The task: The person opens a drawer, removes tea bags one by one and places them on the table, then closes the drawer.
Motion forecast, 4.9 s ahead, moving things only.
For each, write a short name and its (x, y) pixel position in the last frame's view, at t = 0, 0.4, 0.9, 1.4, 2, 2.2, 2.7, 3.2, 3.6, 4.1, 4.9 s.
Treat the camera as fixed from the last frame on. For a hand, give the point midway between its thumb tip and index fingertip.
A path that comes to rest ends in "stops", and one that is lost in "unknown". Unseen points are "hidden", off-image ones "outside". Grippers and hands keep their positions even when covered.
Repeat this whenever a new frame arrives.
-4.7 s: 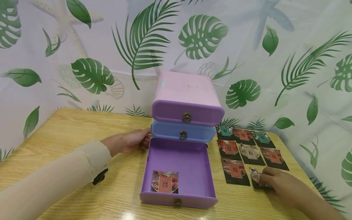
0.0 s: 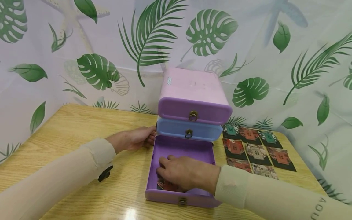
red and black tea bag: (168, 183) (172, 179) (182, 179) (183, 171) (202, 161) (211, 160) (237, 154) (262, 157) (281, 168) (299, 184) (295, 184)
right hand: (176, 176) (178, 174) (186, 172) (188, 165) (203, 156) (212, 155) (233, 154) (256, 153) (270, 163) (285, 174) (282, 173)

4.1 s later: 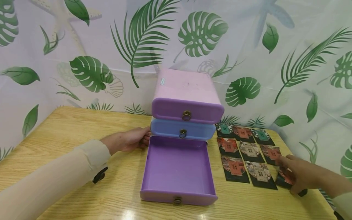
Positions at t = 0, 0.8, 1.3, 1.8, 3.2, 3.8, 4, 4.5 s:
purple plastic drawer: (179, 170) (179, 170) (179, 170) (179, 170) (179, 171) (180, 168) (180, 166) (180, 162)
right hand: (277, 170) (274, 170) (257, 160) (224, 168) (180, 211) (181, 208) (182, 206) (184, 193)

